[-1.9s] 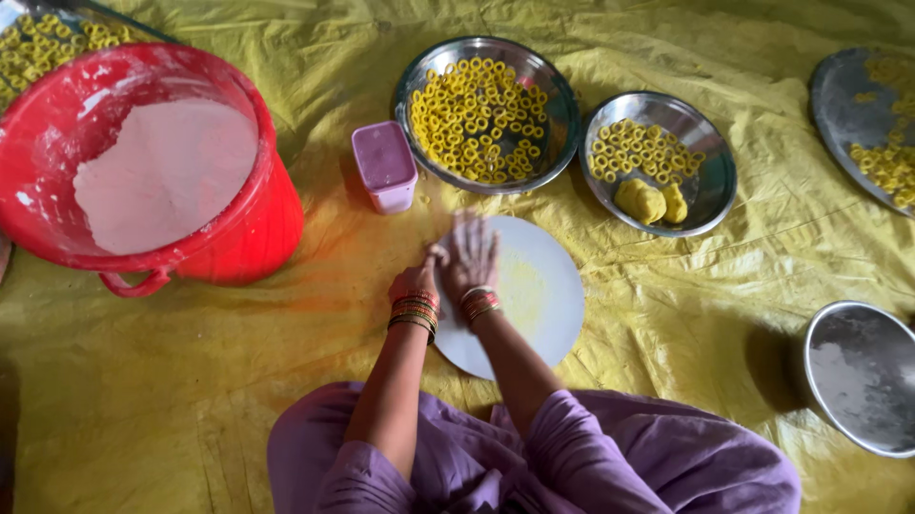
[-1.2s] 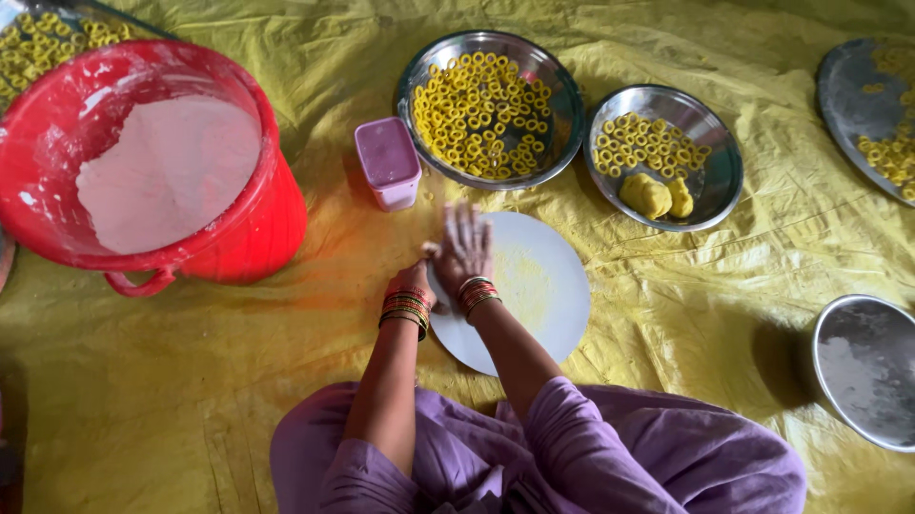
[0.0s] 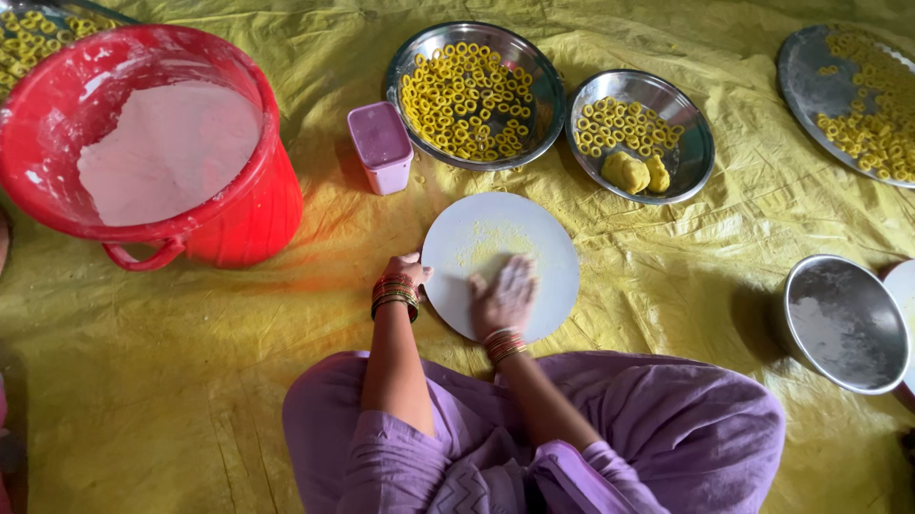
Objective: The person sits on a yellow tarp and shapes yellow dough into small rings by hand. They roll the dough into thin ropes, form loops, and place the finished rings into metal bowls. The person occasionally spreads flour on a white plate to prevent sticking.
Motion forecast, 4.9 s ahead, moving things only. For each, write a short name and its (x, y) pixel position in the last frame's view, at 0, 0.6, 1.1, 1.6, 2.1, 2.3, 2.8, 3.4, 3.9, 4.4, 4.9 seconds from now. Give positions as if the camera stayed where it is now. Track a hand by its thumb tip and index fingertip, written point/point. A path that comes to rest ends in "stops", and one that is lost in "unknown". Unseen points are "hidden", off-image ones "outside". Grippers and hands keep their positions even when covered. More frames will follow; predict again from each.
right hand: (475, 275)/(515, 255) (434, 298)/(464, 256) (424, 279)/(440, 239) (437, 239)/(460, 201) (420, 229)/(433, 194) (447, 230)/(462, 198) (426, 251)/(443, 214) (449, 305)/(477, 272) (447, 294)/(485, 258) (455, 264)/(501, 223) (417, 301)/(441, 236)

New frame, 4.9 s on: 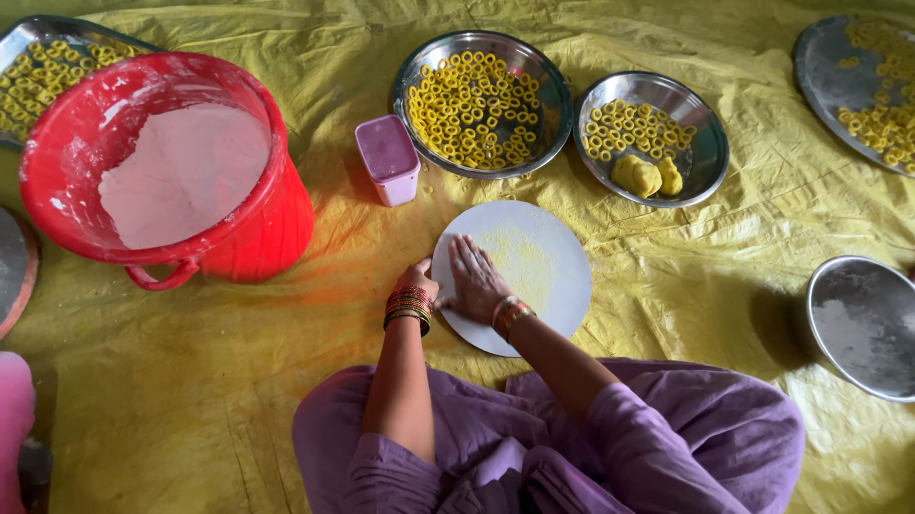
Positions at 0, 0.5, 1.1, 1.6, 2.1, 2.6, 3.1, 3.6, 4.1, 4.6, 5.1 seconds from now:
left hand: (436, 285)/(430, 258) (438, 284)/(425, 257) (438, 286)/(429, 258) (441, 285)/(429, 258) (441, 282)/(426, 258) (435, 287)/(431, 257) (442, 284)/(434, 253) (440, 283)/(431, 254) (437, 280)/(433, 253) (452, 272)/(429, 236) (509, 219)/(488, 185)
right hand: (431, 305)/(454, 239) (433, 316)/(444, 248) (444, 274)/(479, 224) (458, 285)/(496, 232) (488, 249)/(501, 213) (449, 261)/(462, 224) (506, 218)/(536, 193) (528, 208)/(559, 183) (433, 325)/(449, 277) (544, 236)/(568, 208) (542, 239)/(567, 215)

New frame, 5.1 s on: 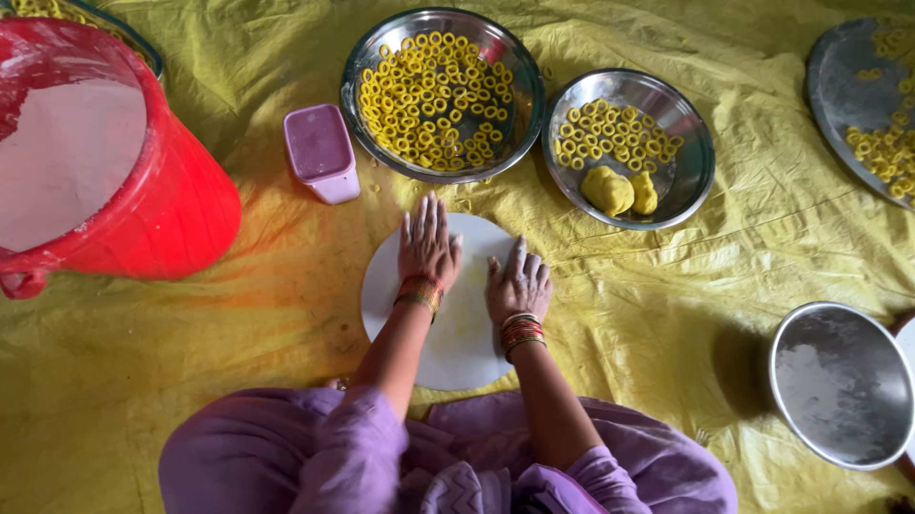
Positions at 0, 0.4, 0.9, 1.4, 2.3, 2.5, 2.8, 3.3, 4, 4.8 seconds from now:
left hand: (458, 237)/(438, 198) (463, 289)/(449, 248) (465, 300)/(449, 262) (469, 291)/(450, 250) (475, 272)/(469, 230) (453, 251)/(434, 211) (466, 267)/(459, 229) (467, 320)/(426, 241) (441, 289)/(427, 218) (417, 245)/(416, 212)

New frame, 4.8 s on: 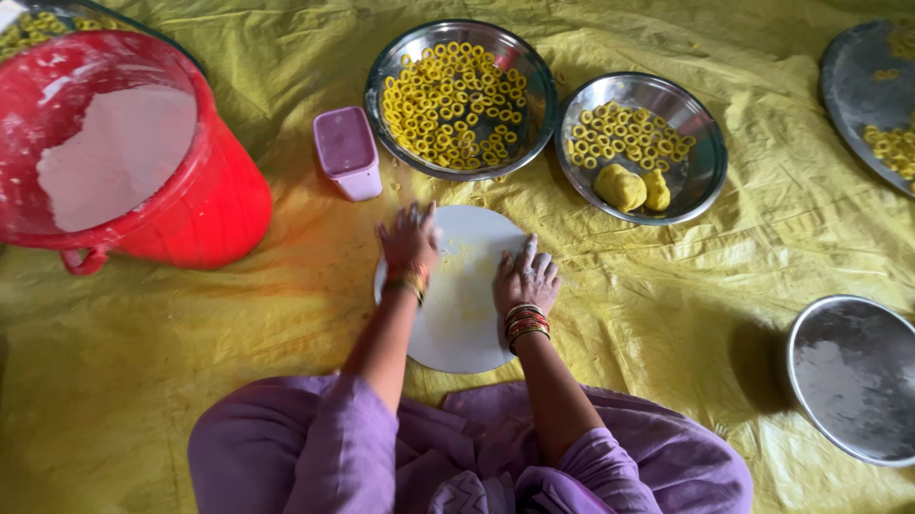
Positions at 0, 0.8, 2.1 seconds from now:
left hand: (430, 240)/(429, 207) (474, 327)/(465, 283) (422, 254)/(403, 230)
right hand: (507, 256)/(538, 234) (508, 255)/(537, 234) (456, 245)/(486, 210)

